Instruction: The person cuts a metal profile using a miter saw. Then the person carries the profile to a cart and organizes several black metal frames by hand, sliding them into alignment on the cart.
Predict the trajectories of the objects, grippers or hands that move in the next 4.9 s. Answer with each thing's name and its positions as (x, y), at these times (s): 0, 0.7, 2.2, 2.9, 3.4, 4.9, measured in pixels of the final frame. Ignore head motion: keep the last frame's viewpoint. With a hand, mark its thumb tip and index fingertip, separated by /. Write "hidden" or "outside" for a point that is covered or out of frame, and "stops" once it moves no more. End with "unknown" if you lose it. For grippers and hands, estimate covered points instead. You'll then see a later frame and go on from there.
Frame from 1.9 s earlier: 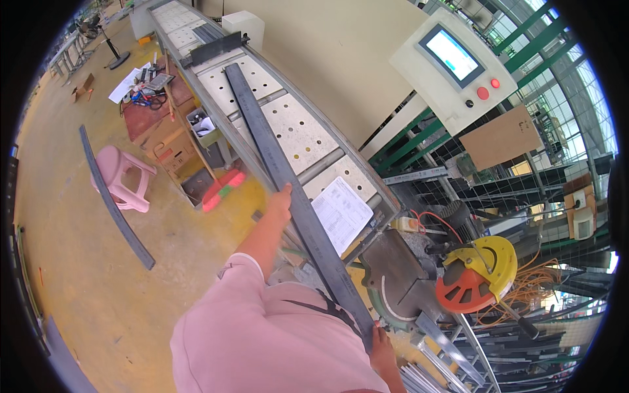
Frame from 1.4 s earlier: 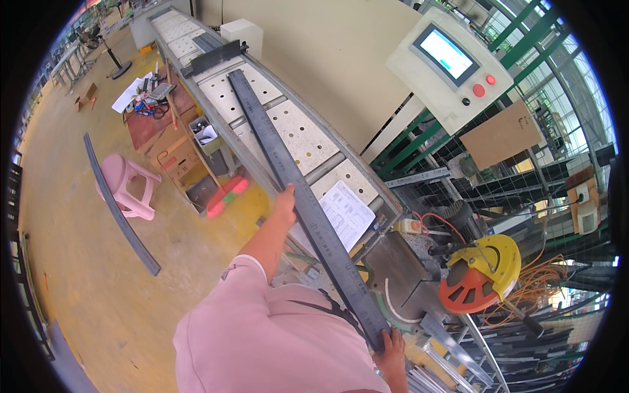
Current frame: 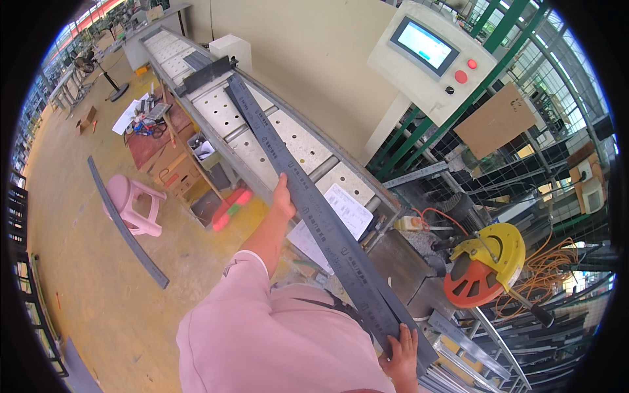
long gray metal profile: (308, 204) (309, 207) (330, 202) (357, 215) (337, 200) (329, 193)
yellow and orange miter saw: (486, 263) (486, 263) (486, 263) (486, 263) (502, 281) (451, 287)
left hand: (282, 173)/(297, 174) (284, 175)/(289, 186) (269, 145)/(265, 155) (383, 251)/(378, 258) (384, 249)/(378, 256) (390, 252)/(384, 258)
right hand: (387, 354)/(391, 338) (393, 345)/(415, 328) (411, 283)/(396, 287) (403, 289)/(409, 286) (538, 325)/(540, 300) (393, 359)/(397, 361)

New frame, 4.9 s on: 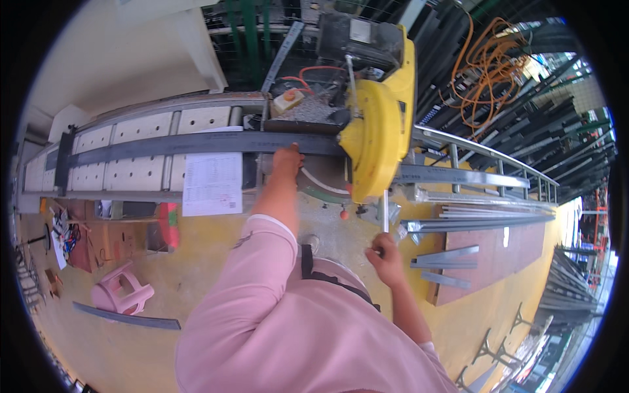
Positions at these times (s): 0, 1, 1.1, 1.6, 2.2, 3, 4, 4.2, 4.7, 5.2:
long gray metal profile: (197, 143) (179, 170) (180, 182) (122, 238) (193, 372) outside outside outside outside outside
yellow and orange miter saw: (375, 133) (391, 85) (391, 85) (391, 85) hidden hidden hidden hidden hidden hidden
left hand: (296, 141)/(297, 150) (257, 197)/(262, 195) (243, 211)/(252, 207) (218, 311)/(223, 289) outside outside outside outside outside outside
right hand: (370, 250)/(375, 249) (330, 237)/(320, 195) (333, 257)/(322, 216) (331, 272)/(323, 242) (190, 315)/(177, 307) (145, 387)/(145, 386) outside outside outside outside

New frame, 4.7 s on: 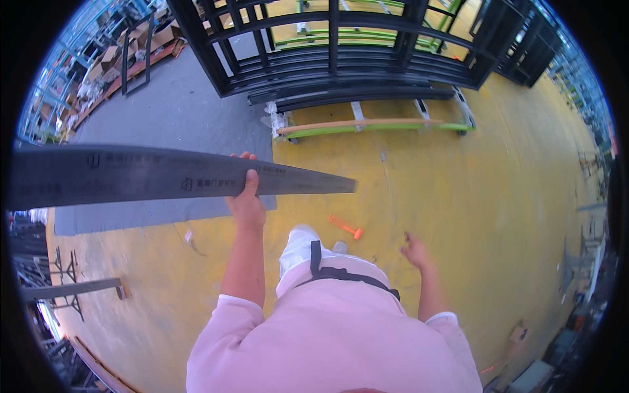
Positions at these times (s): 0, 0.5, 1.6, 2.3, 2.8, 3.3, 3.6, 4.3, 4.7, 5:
long gray metal profile: (231, 177) (328, 148) (324, 133) (324, 133) (324, 133) (324, 133) (324, 133) (326, 134) (328, 149) (328, 149)
dark metal frame profile with notched ends: hidden hidden (335, 84) (335, 103) (332, 96) stops
black grooved metal frame profile: (359, 99) (359, 99) (359, 99) (332, 104) (332, 100) (325, 95) (319, 93) stops
left hand: (252, 171)/(235, 157) (301, 123)/(307, 122) (344, 106)/(348, 110) (340, 110)/(341, 110) (339, 110)/(339, 109) (336, 106)/(334, 104) (342, 109)/(341, 111) (318, 116)/(317, 109) (311, 104)/(312, 101) (311, 103)/(310, 92)
right hand: (402, 250)/(407, 233) (378, 136)/(373, 116) (352, 81)/(351, 78) (380, 109)/(379, 107) (362, 93)/(360, 85) (351, 87)/(353, 88) (361, 111)/(357, 104) (381, 110)/(379, 100) (400, 101)/(402, 97) (398, 99)/(399, 95)

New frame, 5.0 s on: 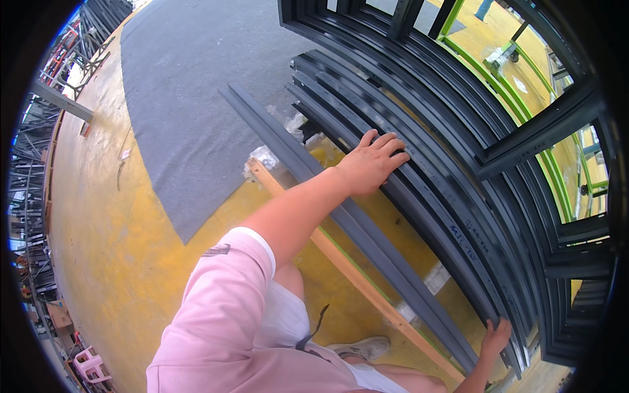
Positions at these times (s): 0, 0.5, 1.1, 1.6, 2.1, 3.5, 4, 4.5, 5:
dark metal frame profile with notched ends: (425, 201) (425, 203) (408, 193) (383, 169) (374, 161) (374, 161) (373, 160) (372, 163) (377, 166)
left hand: (382, 179)/(406, 158) (383, 180)/(404, 159) (398, 196)/(411, 180) (304, 107)/(302, 100) (302, 107)/(302, 102) (302, 106)/(303, 102) (297, 96)/(309, 94) (297, 100)/(306, 97) (295, 99)/(303, 95)
right hand: (490, 323)/(500, 320) (489, 320)/(506, 304) (431, 246)/(454, 226) (440, 265)/(464, 243) (438, 264)/(464, 246) (437, 262)/(463, 247) (439, 263)/(463, 249) (434, 265)/(463, 249) (430, 255)/(457, 244)

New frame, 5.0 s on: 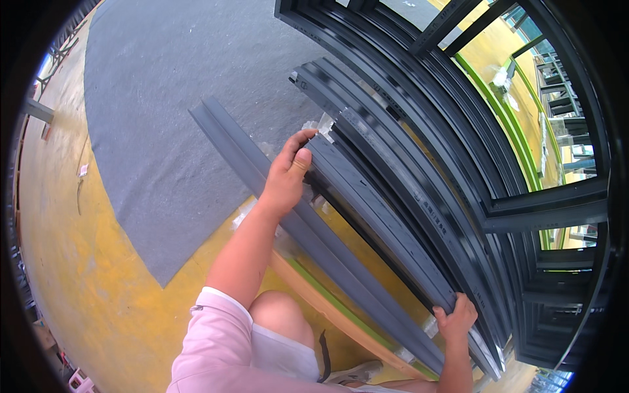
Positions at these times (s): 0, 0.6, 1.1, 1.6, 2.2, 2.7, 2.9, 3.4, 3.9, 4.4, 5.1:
dark metal frame profile with notched ends: (395, 231) (395, 238) (398, 240) (422, 276) (463, 328) (454, 308) (445, 303) (435, 301) stops
left hand: (310, 147)/(315, 134) (301, 143)/(308, 129) (306, 152)/(304, 137) (286, 137)/(276, 123) (429, 304)/(453, 289) (310, 175)/(342, 147) (326, 200)/(366, 165) (389, 274)/(420, 244) (389, 268)/(412, 230) (391, 270)/(411, 224) (400, 275)/(419, 245)
right hand: (431, 308)/(456, 297) (429, 303)/(451, 295) (430, 308)/(451, 294) (421, 297)/(440, 288) (457, 339)/(475, 328) (463, 349)/(481, 337) (455, 343)/(470, 333) (439, 340)/(455, 328) (443, 343)/(454, 332) (444, 342)/(453, 332) (446, 341)/(459, 332)

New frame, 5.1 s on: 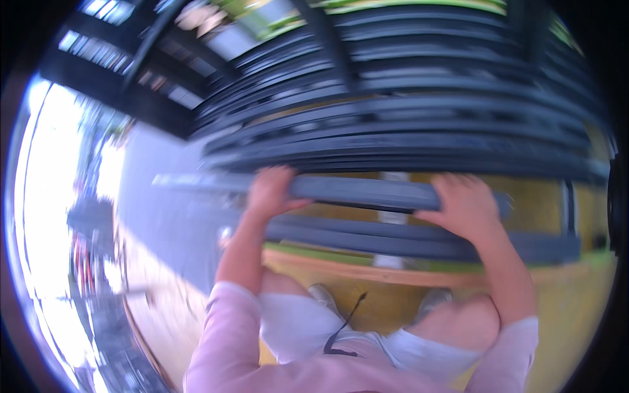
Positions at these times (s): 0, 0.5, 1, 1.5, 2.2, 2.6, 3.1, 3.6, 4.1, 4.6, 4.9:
dark metal frame profile with notched ends: (339, 190) (324, 187) (348, 177) (332, 190) (325, 189) (317, 191) (313, 197) (289, 201) (293, 197) (287, 195) (346, 189)
left hand: (306, 203)/(292, 175) (327, 204)/(322, 172) (315, 202)/(302, 177) (370, 217)/(362, 187) (301, 214)/(292, 195) (305, 212)/(296, 196) (305, 216)/(294, 200) (306, 217)/(297, 197) stops
right hand: (422, 215)/(438, 191) (488, 214)/(496, 178) (594, 210)/(598, 178) (416, 216)/(403, 176) (453, 215)/(449, 175) (384, 220)/(405, 179) (372, 223)/(394, 184) (310, 219)/(316, 169) (315, 198)/(319, 166) (394, 113)/(435, 48) (518, 145)/(538, 130)

